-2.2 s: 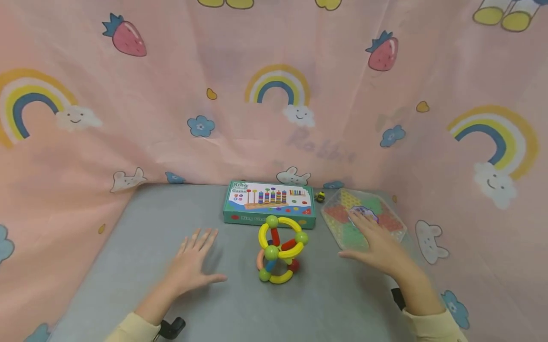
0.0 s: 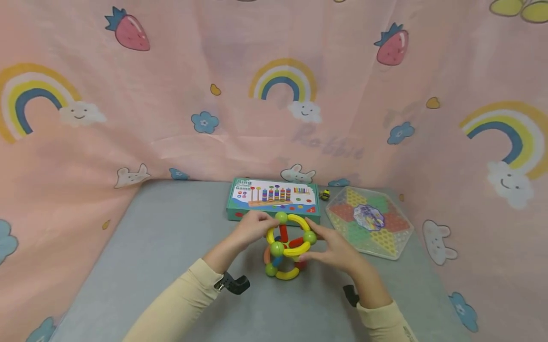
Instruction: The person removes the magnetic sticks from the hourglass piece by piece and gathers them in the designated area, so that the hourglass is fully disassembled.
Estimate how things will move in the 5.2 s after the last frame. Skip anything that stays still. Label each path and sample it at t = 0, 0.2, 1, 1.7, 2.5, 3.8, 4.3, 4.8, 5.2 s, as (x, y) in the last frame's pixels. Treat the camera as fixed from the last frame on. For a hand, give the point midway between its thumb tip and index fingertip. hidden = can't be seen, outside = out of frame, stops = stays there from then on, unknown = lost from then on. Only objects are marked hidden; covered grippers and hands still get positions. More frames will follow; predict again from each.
yellow curved magnetic stick: (271, 234) (270, 233) (267, 229) (262, 227) (233, 235) (208, 263) stops
left hand: (286, 224) (285, 224) (281, 231) (277, 225) (248, 234) (223, 259) (258, 240) (279, 239) (295, 254)

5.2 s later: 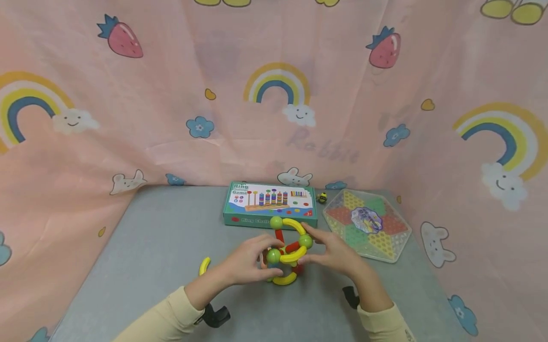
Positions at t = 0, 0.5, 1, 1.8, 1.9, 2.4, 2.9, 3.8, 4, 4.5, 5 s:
yellow curved magnetic stick: (294, 256) (294, 256) (294, 256) (294, 256) (294, 256) (294, 256) (294, 256) (294, 256) (294, 256) (294, 256) (301, 264)
yellow curved magnetic stick: (295, 223) (295, 223) (295, 223) (295, 223) (295, 223) (295, 223) (295, 223) (295, 223) (295, 223) (295, 223) (308, 230)
green magnetic ball: (273, 256) (274, 257) (274, 257) (268, 244) (267, 240) (232, 222) (217, 226) (209, 237) stops
green magnetic ball: (276, 222) (276, 222) (276, 222) (276, 222) (276, 222) (276, 222) (276, 222) (276, 222) (276, 222) (276, 222) (291, 221)
left hand: (292, 259) (291, 259) (291, 256) (285, 243) (281, 238) (245, 222) (229, 225) (220, 230) (229, 222) (277, 274) (284, 260)
right hand: (306, 239) (307, 239) (306, 239) (307, 239) (307, 238) (307, 238) (307, 238) (309, 239) (309, 238) (311, 234) (318, 233)

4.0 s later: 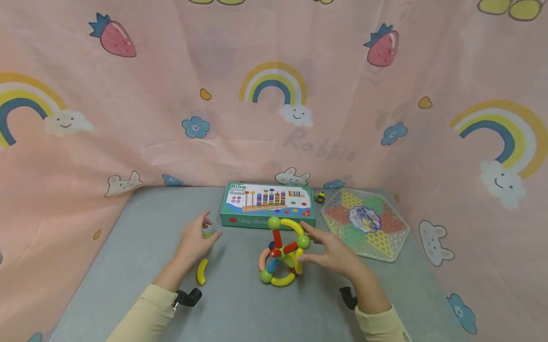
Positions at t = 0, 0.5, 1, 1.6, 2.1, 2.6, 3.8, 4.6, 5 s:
magnetic stick hourglass structure: (282, 255) (282, 255) (287, 255) (297, 258) (296, 257) (300, 255) hidden (296, 257) (296, 257)
yellow curved magnetic stick: (299, 262) (299, 262) (297, 266) (293, 267) (292, 266) (296, 266) (261, 240) (223, 254) (211, 268)
yellow curved magnetic stick: (293, 224) (293, 224) (306, 230) (322, 245) stops
green magnetic ball: (304, 242) (304, 242) (308, 250) (310, 261) stops
green magnetic ball: (274, 223) (274, 223) (288, 221) (311, 228) stops
left hand: (226, 223) (275, 274) (282, 260) (290, 252) (291, 248) (313, 262) (274, 229) (239, 253) (228, 267)
right hand: (306, 238) (309, 235) (315, 234) (321, 238) stops

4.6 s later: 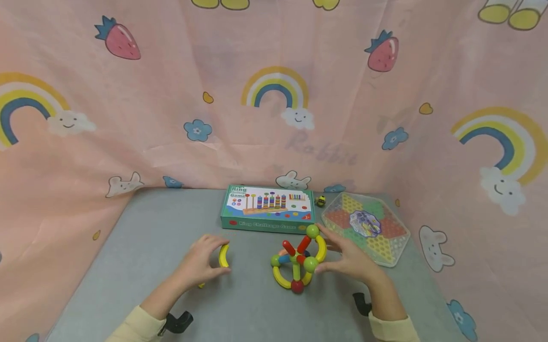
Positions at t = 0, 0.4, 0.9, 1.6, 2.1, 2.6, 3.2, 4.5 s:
yellow curved magnetic stick: (223, 256) (211, 270) (208, 272) stops
yellow curved magnetic stick: (322, 248) (322, 248) (322, 248) (322, 248) (322, 248) (322, 249) (315, 260) (309, 268)
green magnetic ball: (311, 264) (311, 264) (311, 264) (311, 264) (311, 264) (309, 265) (297, 268) (287, 268)
green magnetic ball: (313, 231) (313, 231) (313, 231) (313, 231) (313, 231) (314, 232) (317, 241) (312, 249)
left hand: (239, 255) (227, 269) (227, 269) (289, 271) (296, 267) (298, 262) (297, 262) (303, 268)

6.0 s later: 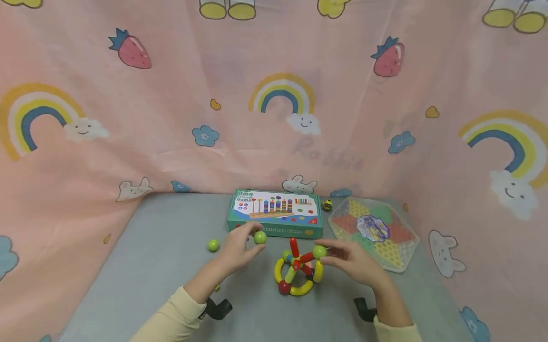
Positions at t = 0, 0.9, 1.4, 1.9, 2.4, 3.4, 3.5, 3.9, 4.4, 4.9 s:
yellow curved magnetic stick: (319, 272) (319, 272) (319, 272) (319, 272) (313, 274) (305, 277) (305, 277) (304, 276) (300, 272) (278, 257)
green magnetic ball: (259, 237) (226, 244) stops
green magnetic ball: (319, 252) (319, 252) (319, 252) (319, 252) (319, 255) (314, 263) stops
left hand: (272, 236) (238, 242) (248, 234) (290, 275) (297, 267) (287, 250) (295, 258) (316, 276) (312, 271) (288, 242)
right hand: (324, 250) (324, 251) (323, 250) (323, 250) (322, 252) (315, 251) (315, 257) stops

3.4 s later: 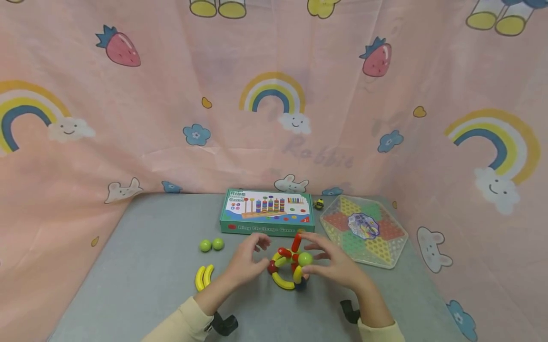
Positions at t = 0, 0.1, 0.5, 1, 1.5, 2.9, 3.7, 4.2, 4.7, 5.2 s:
yellow curved magnetic stick: (297, 275) (297, 275) (296, 273) (292, 270) (270, 255) (215, 271) stops
green magnetic ball: (305, 259) (305, 259) (305, 259) (305, 259) (305, 259) (305, 259) (305, 259) (305, 259) (305, 264) (292, 263)
left hand: (279, 248) (287, 257) (308, 273) (304, 268) (280, 241) (233, 273) (268, 266) (283, 272) (283, 269) (290, 264)
right hand: (307, 249) (307, 255) (307, 259) (308, 259) (309, 256) (306, 258) (312, 259) (309, 249) (307, 256) (310, 262)

